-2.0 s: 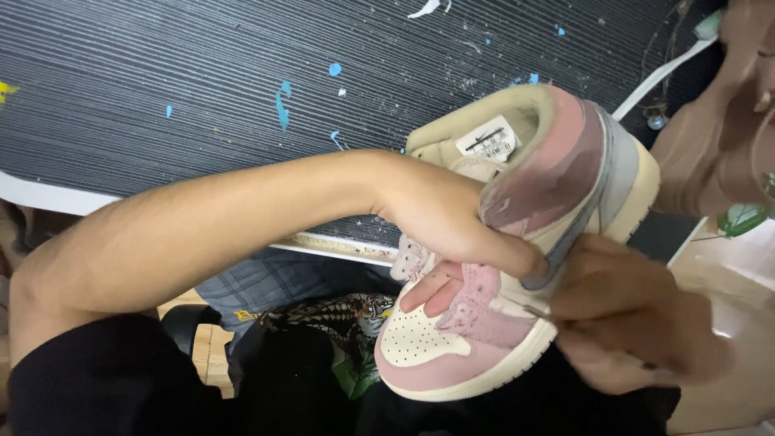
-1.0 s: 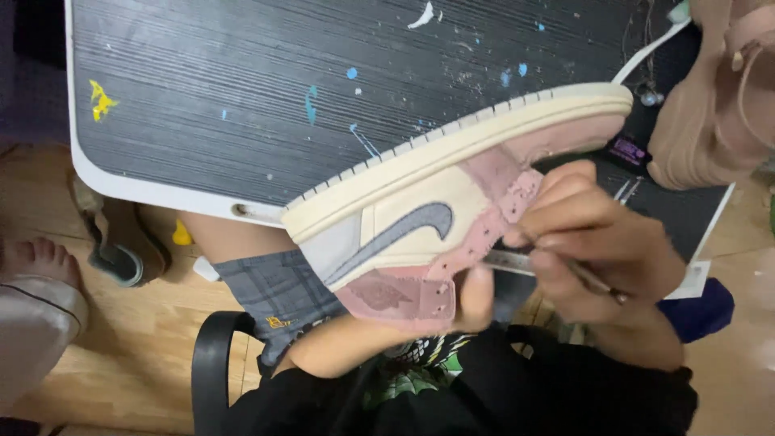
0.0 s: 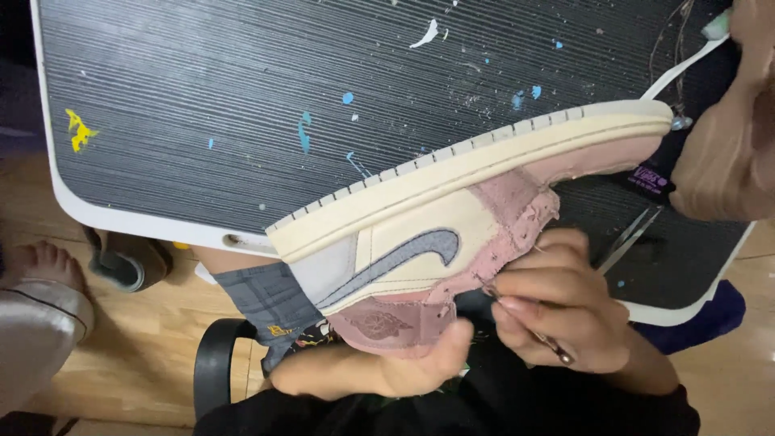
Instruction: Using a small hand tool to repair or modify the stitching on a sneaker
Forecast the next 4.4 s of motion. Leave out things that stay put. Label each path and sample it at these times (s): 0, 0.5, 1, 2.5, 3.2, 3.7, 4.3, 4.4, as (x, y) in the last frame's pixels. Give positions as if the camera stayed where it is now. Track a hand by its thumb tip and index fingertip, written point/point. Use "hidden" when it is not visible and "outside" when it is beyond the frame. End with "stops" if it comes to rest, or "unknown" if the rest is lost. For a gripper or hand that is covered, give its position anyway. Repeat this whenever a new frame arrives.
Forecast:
pink and cream high-top sneaker: (451, 226) (453, 229) (450, 235) (439, 225) (449, 153) (456, 152) (460, 157) (459, 158)
thin metal hand tool: (533, 327) (540, 335) (529, 339) (526, 338) (568, 270) (551, 273) (555, 268) (543, 277)
left hand: (469, 331)/(482, 243) (454, 298)/(467, 240) (443, 296)/(440, 237) (437, 286)/(411, 227) (442, 223)/(422, 174) (447, 224)/(447, 182) (456, 230)/(463, 191) (449, 232)/(452, 189)
right hand: (500, 313)/(506, 309) (513, 317)/(522, 321) (499, 319)/(501, 322) (496, 318)/(510, 316) (519, 239)/(537, 245) (510, 244)/(515, 242) (518, 240)/(533, 237) (509, 254)/(518, 244)

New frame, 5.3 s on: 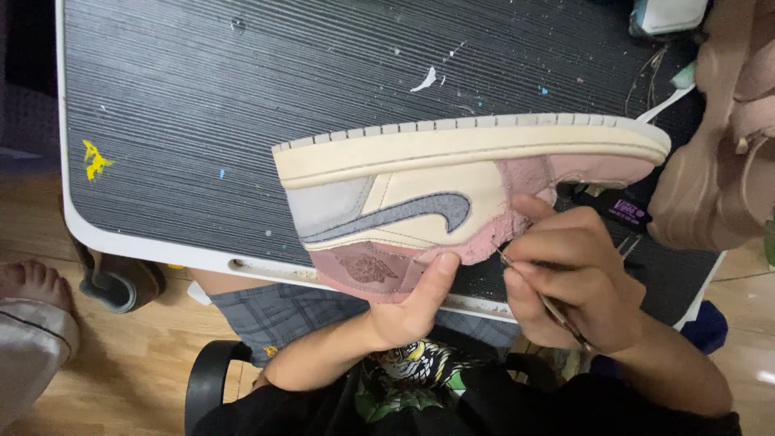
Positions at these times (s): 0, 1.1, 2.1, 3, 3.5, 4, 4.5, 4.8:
thin metal hand tool: (545, 300) (539, 300) (543, 300) (534, 307) (531, 304) (523, 311) (538, 298) (523, 311)
left hand: (451, 261)/(459, 245) (447, 260)/(457, 235) (448, 258)/(460, 253) (449, 261)/(449, 225) (448, 258)/(454, 266) (446, 260)/(450, 265) (452, 260)/(456, 239) (446, 261)/(455, 250)
right hand: (514, 273)/(529, 275) (512, 278)/(527, 276) (514, 274)/(527, 273) (496, 275)/(516, 279) (504, 275)/(520, 278) (497, 289)/(507, 279) (512, 267)/(529, 276) (496, 290)/(507, 281)

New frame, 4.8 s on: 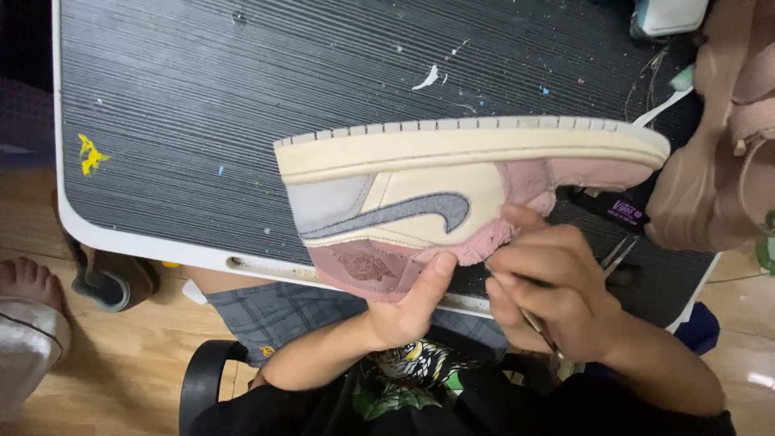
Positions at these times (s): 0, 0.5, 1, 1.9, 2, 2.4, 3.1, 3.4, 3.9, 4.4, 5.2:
thin metal hand tool: (524, 311) (540, 297) (525, 313) (528, 312) (529, 312) (537, 310) (522, 319) (533, 314) (524, 323) (536, 309) (523, 320)
left hand: (446, 261)/(455, 250) (451, 258)/(459, 245) (449, 262)/(456, 258) (448, 260)/(455, 231) (450, 260)/(460, 249) (452, 262)/(459, 251) (447, 262)/(453, 237) (449, 261)/(454, 264) (449, 264)/(456, 247) (451, 263)/(456, 246) (450, 264)/(454, 231)
right hand: (497, 290)/(509, 281) (515, 271)/(530, 273) (495, 287)/(507, 278) (501, 285)/(517, 291) (494, 275)/(507, 291) (504, 273)/(505, 300) (491, 295)/(508, 291) (506, 288)/(522, 286) (497, 295)/(509, 287) (498, 278)/(506, 302) (493, 279)/(515, 300)

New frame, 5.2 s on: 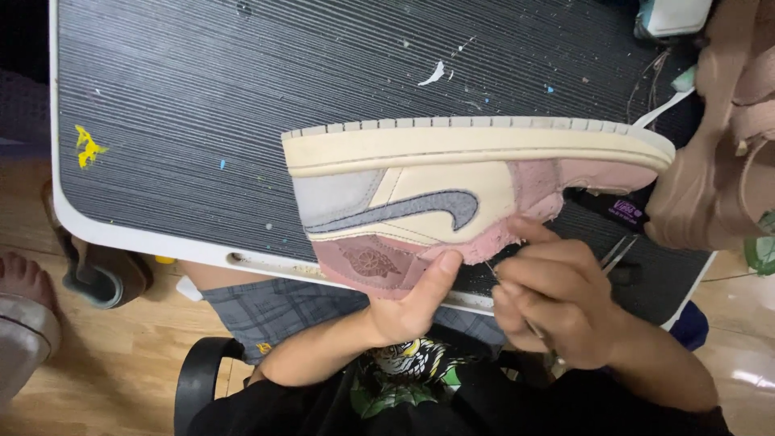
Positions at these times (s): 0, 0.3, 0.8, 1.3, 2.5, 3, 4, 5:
left hand: (455, 260)/(459, 227) (454, 259)/(461, 232) (453, 260)/(458, 234) (454, 259)/(455, 252) (453, 259)/(457, 222) stops
right hand: (496, 275)/(520, 296) (503, 278)/(521, 302) (505, 292)/(516, 283) (505, 276)/(518, 281) (493, 275)/(502, 295) (492, 282)/(501, 294) (497, 272)/(521, 294) (493, 285)/(507, 286)

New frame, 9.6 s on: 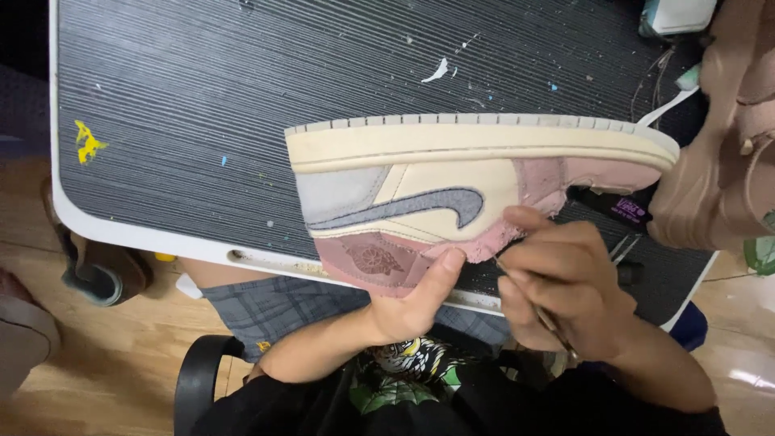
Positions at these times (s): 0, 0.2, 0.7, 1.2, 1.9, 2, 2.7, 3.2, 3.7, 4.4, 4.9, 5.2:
thin metal hand tool: (536, 308) (537, 314) (538, 307) (527, 313) (532, 322) (548, 314) (528, 323) (534, 307) (523, 319) (529, 305) (503, 319) (526, 307)
right hand: (501, 277)/(519, 289) (503, 287)/(517, 280) (491, 277)/(512, 293) (504, 290)/(518, 282) (501, 283)/(500, 263) (514, 286)/(510, 246) (508, 285)/(510, 261) (490, 283)/(495, 283) (494, 289)/(511, 284) (485, 273)/(504, 289) (483, 275)/(500, 294) (491, 275)/(502, 280)

